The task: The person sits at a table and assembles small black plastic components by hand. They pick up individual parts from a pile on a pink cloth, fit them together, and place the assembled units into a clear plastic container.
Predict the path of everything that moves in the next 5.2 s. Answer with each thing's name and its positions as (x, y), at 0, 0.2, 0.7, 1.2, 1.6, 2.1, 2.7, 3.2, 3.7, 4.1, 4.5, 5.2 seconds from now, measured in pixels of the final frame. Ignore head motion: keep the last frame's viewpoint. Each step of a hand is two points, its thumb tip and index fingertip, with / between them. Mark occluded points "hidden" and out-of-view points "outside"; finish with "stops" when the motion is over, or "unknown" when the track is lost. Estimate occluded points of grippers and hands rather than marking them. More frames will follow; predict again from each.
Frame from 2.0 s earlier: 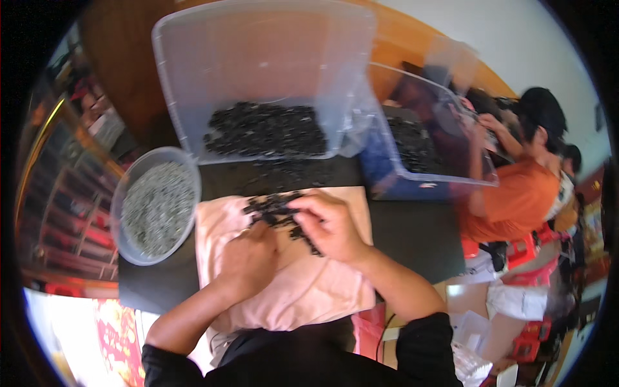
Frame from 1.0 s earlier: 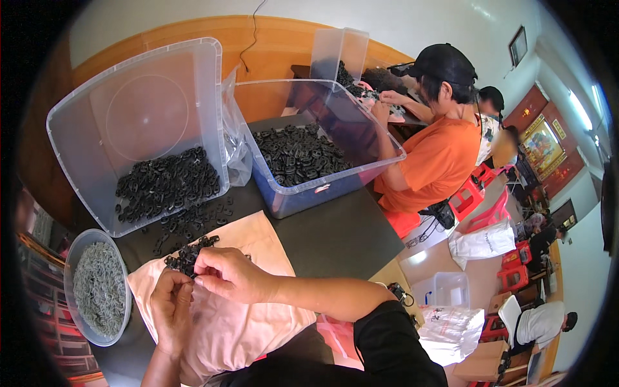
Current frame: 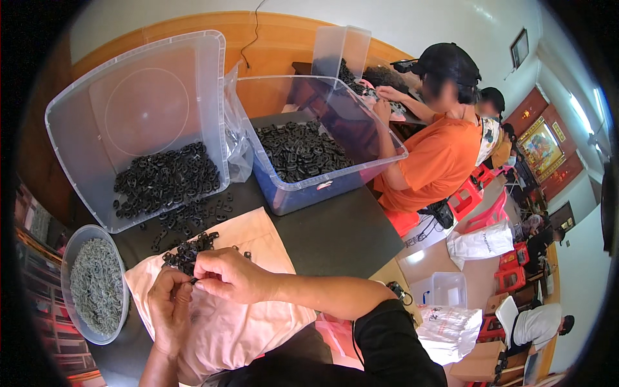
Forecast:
small black plastic buckle piece: (194, 280) (188, 281) (200, 275) (200, 276) (199, 270) (203, 251) (204, 257) (205, 258) (201, 261) (206, 258) (208, 241) (207, 246)
black oval plastic ring: hidden hidden hidden hidden hidden (168, 300) (172, 284) (197, 266) (195, 268) (202, 274) (206, 305) (212, 303)
left hand: (187, 286)/(187, 286) (183, 288)/(183, 287) (193, 283)/(197, 280) (196, 282)/(197, 281) (191, 278)/(191, 270) (167, 308)/(162, 302) (168, 289)/(168, 287) (194, 273)/(190, 265) (190, 274)/(188, 264) (193, 278)/(190, 269) (184, 274)/(184, 266) (216, 308)/(207, 299)
right hand: (202, 284)/(205, 277) (197, 285)/(200, 279) (207, 280)/(208, 279) (205, 280)/(213, 278) (205, 275)/(211, 272) (207, 252)/(210, 253) (208, 257)/(210, 256) (209, 260)/(209, 258) (206, 261)/(203, 262) (209, 259)/(208, 258) (210, 242)/(210, 242) (210, 247)/(210, 246)

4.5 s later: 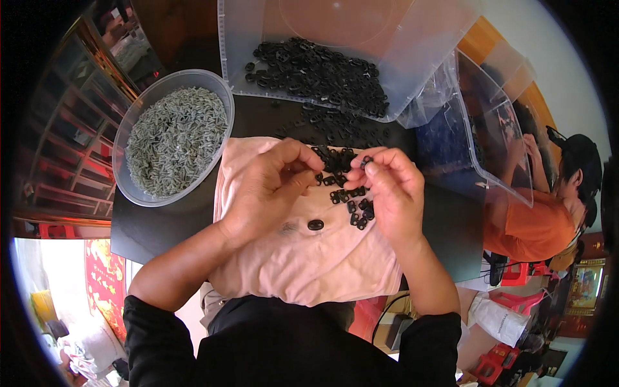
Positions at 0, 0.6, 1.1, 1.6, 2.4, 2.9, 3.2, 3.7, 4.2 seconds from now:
small black plastic buckle piece: (367, 162) (365, 166) (355, 187) (343, 192) (351, 188) (347, 191) (344, 192) (338, 191) (333, 192)
black oval plastic ring: (315, 224) (319, 225) (327, 201) (332, 205) (329, 192) stops
left hand: (310, 178)/(318, 171) (315, 230)/(316, 218) (324, 211)/(340, 190) (326, 211)/(331, 177) (324, 196)/(331, 186) (326, 197)/(329, 187) (327, 201)/(329, 189) (326, 192)/(331, 191) (323, 190)/(327, 192)
right hand: (370, 164)/(367, 164) (368, 169)/(367, 168) (360, 190)/(360, 183) (353, 196)/(351, 188) (357, 193)/(358, 189) (354, 194)/(357, 188) (350, 197)/(353, 191) (345, 194)/(348, 187) (331, 205)/(341, 187)

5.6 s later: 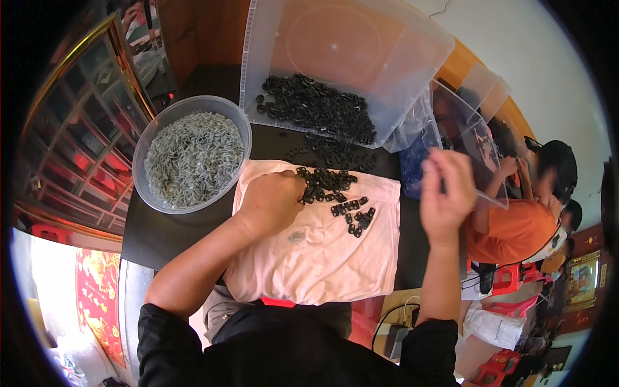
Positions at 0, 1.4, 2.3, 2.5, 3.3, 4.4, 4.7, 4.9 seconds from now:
small black plastic buckle piece: hidden (365, 161) (354, 169) (352, 170) (344, 181) (332, 201) stops
left hand: (297, 205)/(294, 198) (312, 142)/(312, 137) (299, 228)/(295, 223) (301, 228)/(297, 223) (314, 216)/(312, 213) (322, 200)/(323, 207) stops
right hand: (432, 163)/(436, 150) (367, 165)/(366, 160) (354, 173)/(352, 165) (353, 175)/(351, 166) (346, 187)/(343, 177) (336, 205)/(338, 204) stops

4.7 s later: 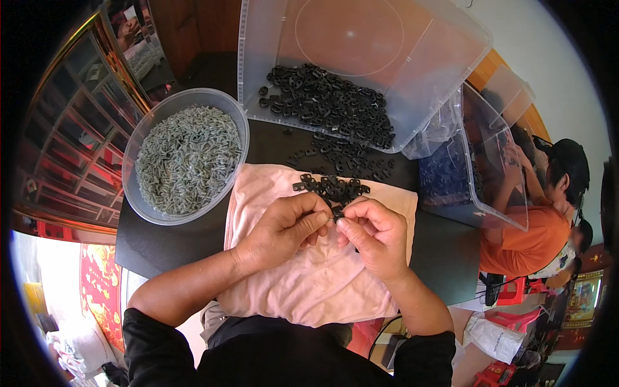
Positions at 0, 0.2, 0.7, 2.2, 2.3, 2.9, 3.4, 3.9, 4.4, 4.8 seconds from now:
small black plastic buckle piece: (338, 216) (337, 217) (332, 216) (377, 181) (374, 181) (376, 183) (377, 181) (370, 193) (362, 201) (367, 203)
black oval plastic ring: hidden hidden hidden hidden hidden hidden hidden (334, 197) (341, 209) (336, 206)
left hand: (326, 214)/(327, 225) (327, 214)/(326, 225) (322, 220)/(320, 219) (325, 168)/(325, 162) (325, 175)/(325, 169) (306, 149)/(307, 143) (328, 164)/(334, 152) (330, 200)/(340, 193) (333, 206)/(342, 192) (333, 212)/(337, 204)
right hand: (341, 223)/(344, 221) (341, 222)/(344, 223) (333, 224)/(338, 227) (382, 179)/(379, 186) (380, 181)/(378, 188) (380, 182)/(379, 188) (381, 179)/(380, 185) (373, 196)/(372, 199) (366, 205)/(363, 203) (369, 207)/(368, 207)

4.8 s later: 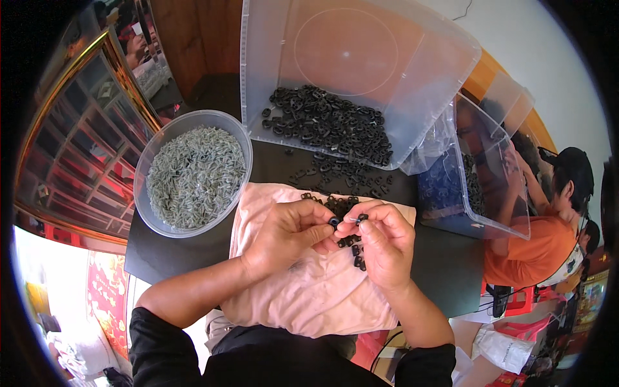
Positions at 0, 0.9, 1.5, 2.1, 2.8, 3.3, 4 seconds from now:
small black plastic buckle piece: (362, 219) (352, 225) (349, 227) (349, 230) (345, 227) (343, 240) (339, 237)
black oval plastic ring: (334, 223) (332, 223) (333, 225) (335, 226) (336, 226) (338, 236) (335, 235)
left hand: (330, 228)/(334, 221) (326, 227)/(332, 222) (326, 229)/(334, 227) (328, 231)/(336, 229) (332, 233)/(335, 230) (333, 243)/(334, 240) (329, 244)/(326, 242)
right hand: (364, 222)/(363, 222) (352, 233)/(357, 232) (351, 233)/(356, 233) (351, 236)/(358, 236) (346, 234)/(352, 234) (338, 250)/(346, 249) (342, 246)/(358, 252)

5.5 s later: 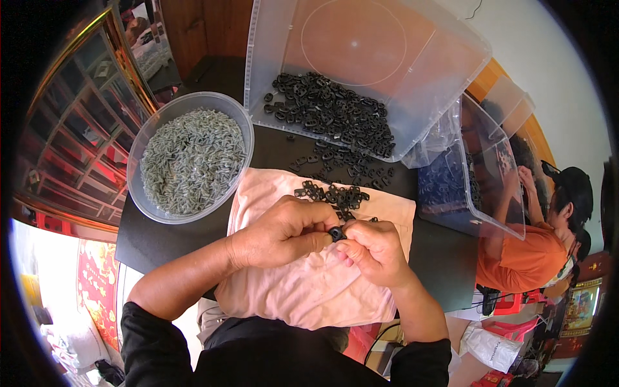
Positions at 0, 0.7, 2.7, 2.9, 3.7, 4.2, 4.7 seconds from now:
small black plastic buckle piece: (339, 234) (338, 256) hidden hidden hidden hidden hidden
black oval plastic ring: (335, 233) (335, 256) hidden hidden hidden hidden hidden
small black plastic buckle piece: hidden hidden (335, 214) (331, 215) (339, 213) (355, 196) (336, 205)
left hand: (328, 241)/(327, 237) (327, 254)/(329, 259) (325, 221)/(327, 217) (327, 213)/(327, 214) (335, 214)/(328, 219) (308, 213)/(308, 209) (291, 247)/(293, 238)
right hand: (338, 245)/(350, 249) (336, 265)/(336, 246) (338, 223)/(340, 219) (336, 224)/(339, 217) (342, 223)/(343, 210) (355, 201)/(356, 199) (340, 208)/(343, 207)

